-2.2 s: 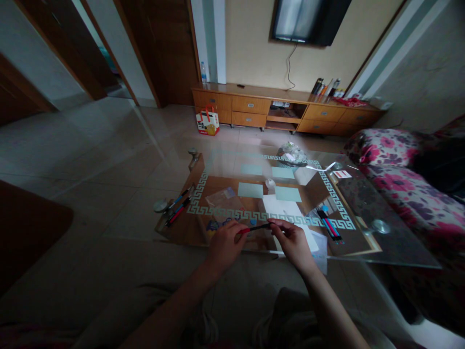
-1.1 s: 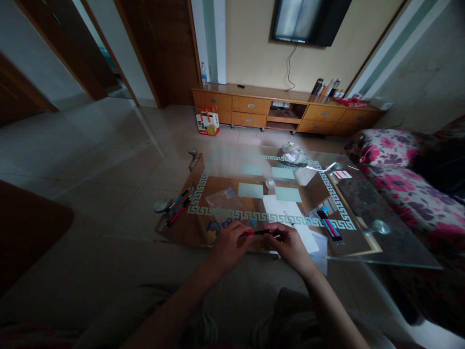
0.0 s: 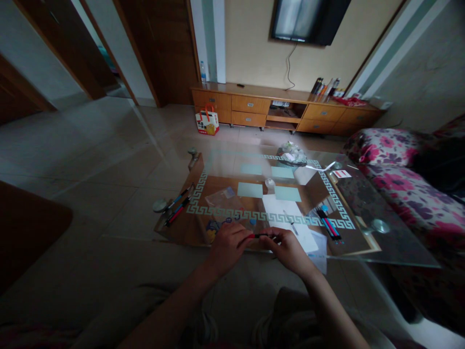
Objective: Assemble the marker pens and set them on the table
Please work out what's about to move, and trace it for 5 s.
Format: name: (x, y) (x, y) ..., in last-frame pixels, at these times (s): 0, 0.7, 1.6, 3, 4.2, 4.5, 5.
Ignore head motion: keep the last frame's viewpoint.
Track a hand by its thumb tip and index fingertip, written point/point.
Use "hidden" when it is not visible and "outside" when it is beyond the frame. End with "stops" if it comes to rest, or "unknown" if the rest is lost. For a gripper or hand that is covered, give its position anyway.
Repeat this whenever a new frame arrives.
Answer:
pink and black pen: (253, 237) (254, 238) (249, 234) (245, 230) (247, 230) stops
small pen tip cone: hidden hidden hidden (272, 222) (263, 230) stops
right hand: (263, 238)/(258, 236) (263, 238)/(261, 246) (277, 232)/(289, 221) (274, 224)/(274, 221) (266, 232)/(265, 228) (265, 233)/(263, 230) (264, 234)/(262, 231)

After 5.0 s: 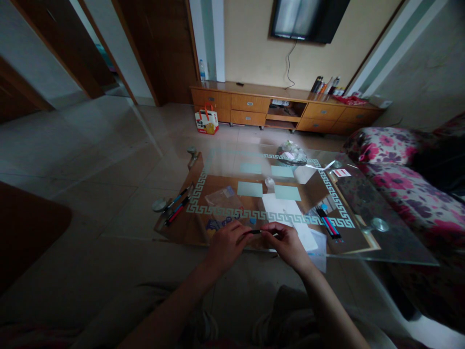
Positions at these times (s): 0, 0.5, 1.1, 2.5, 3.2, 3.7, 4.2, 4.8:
pink and black pen: (248, 232) (249, 233) (249, 231) (253, 233) (254, 232) (259, 223) (291, 215) (325, 222)
small pen tip cone: (262, 232) (262, 233) (261, 230) hidden hidden (272, 201) (289, 192) hidden
right hand: (263, 233)/(262, 230) (264, 231)/(264, 239) (265, 232)/(263, 228) (267, 229)/(268, 239) (270, 227)/(270, 238) (267, 228)/(265, 225) (292, 222)/(291, 223) (323, 226)/(330, 230)

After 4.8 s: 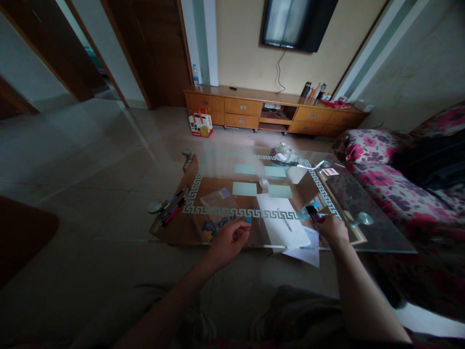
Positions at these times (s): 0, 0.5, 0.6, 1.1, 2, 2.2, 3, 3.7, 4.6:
blue and black pen: (169, 204) (169, 204) (169, 204) (169, 204) (169, 204) (168, 204) (191, 191) (240, 222) (240, 227)
black pen grip sleeve: hidden hidden hidden hidden hidden hidden (195, 175) (250, 222) (249, 228)
left hand: (248, 233)/(251, 228) (248, 234)/(252, 231) (249, 234)/(252, 231) (241, 227)/(245, 223) (155, 206)/(156, 204) (158, 210)/(158, 206) (190, 200)/(192, 199) (226, 226)/(231, 223) (232, 231)/(240, 224)
right hand: (313, 220)/(319, 223) (312, 219)/(321, 224) (312, 219)/(321, 224) (312, 217)/(317, 220) (305, 213)/(306, 216) (304, 213)/(306, 217) (292, 214)/(293, 218) (262, 217)/(258, 221) (255, 221)/(253, 237)

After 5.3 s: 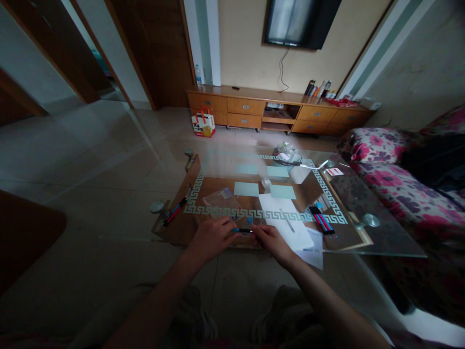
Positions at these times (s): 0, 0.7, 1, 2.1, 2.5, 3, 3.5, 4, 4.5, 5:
small pen tip cone: (252, 231) (250, 232) (250, 231) (252, 228) (252, 229) (252, 228) (259, 222) (282, 223) stops
right hand: (253, 226)/(253, 239) (252, 230)/(250, 240) (251, 233)/(250, 236) (254, 228)/(255, 234) (254, 227)/(255, 232) (254, 229)/(255, 230) (262, 223)/(263, 223) (286, 225)/(282, 223) (286, 225)/(280, 221) (283, 226)/(278, 221)

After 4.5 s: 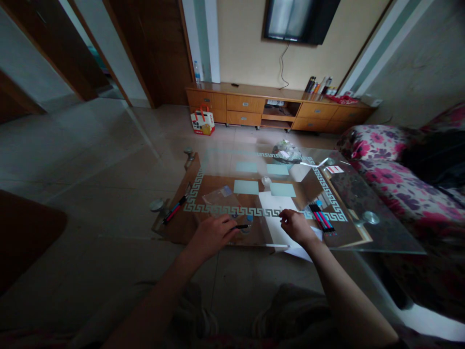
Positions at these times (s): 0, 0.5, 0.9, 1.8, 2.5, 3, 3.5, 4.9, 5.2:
black pen grip sleeve: (243, 226) (243, 227) (243, 226) (250, 233) (250, 232) (251, 231) (251, 231) (250, 224) (278, 209)
right hand: (285, 222)/(280, 219) (283, 223)/(278, 219) (281, 225)/(276, 219) (253, 224)/(254, 244) (252, 227)/(252, 241) (253, 228)/(251, 241) (253, 229)/(251, 240) (260, 225)/(257, 221) (279, 212)/(278, 212)

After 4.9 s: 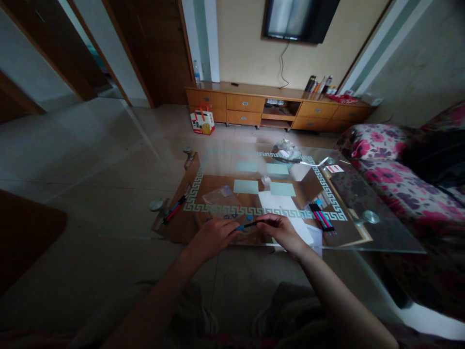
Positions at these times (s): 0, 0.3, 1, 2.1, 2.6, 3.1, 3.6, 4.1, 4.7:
black pen grip sleeve: (250, 224) (278, 209) (285, 222) stops
right hand: (260, 225)/(257, 221) (279, 211)/(278, 211) (288, 224)/(283, 221) (256, 223)/(254, 240) (255, 228)/(253, 240) (255, 230)/(254, 243) (253, 233)/(251, 237) (253, 235)/(251, 230) (257, 226)/(257, 239)

